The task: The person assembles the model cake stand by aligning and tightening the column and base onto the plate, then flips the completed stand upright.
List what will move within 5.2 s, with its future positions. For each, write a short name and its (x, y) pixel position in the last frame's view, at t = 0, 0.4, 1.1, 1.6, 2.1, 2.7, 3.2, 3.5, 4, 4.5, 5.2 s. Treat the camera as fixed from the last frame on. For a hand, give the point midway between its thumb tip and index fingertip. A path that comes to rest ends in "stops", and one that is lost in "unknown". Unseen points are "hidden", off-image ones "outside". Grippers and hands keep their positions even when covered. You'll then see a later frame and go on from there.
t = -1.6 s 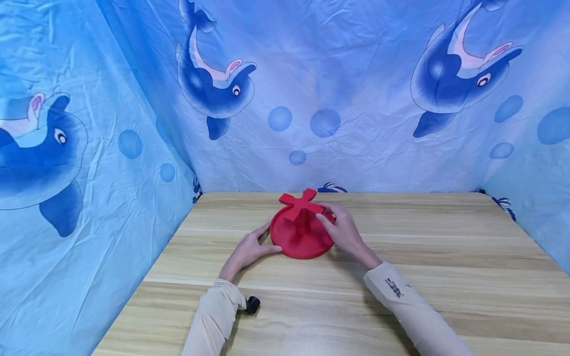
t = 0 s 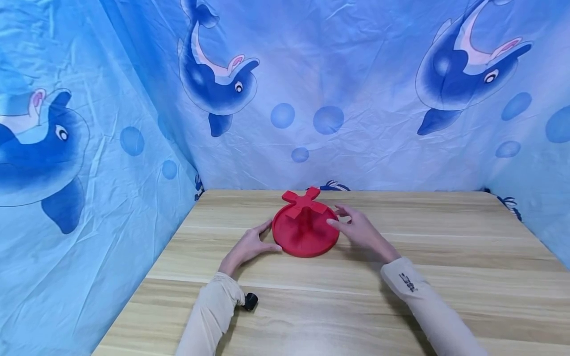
red model cake stand: (305, 224) (305, 224) (305, 224) (306, 225) (309, 223) (319, 206) (330, 208) (333, 211) (336, 217) stops
right hand: (327, 216) (332, 227) (331, 231) (330, 231) (332, 229) (349, 212) (359, 204) (362, 205) (366, 210) (368, 208) (370, 214)

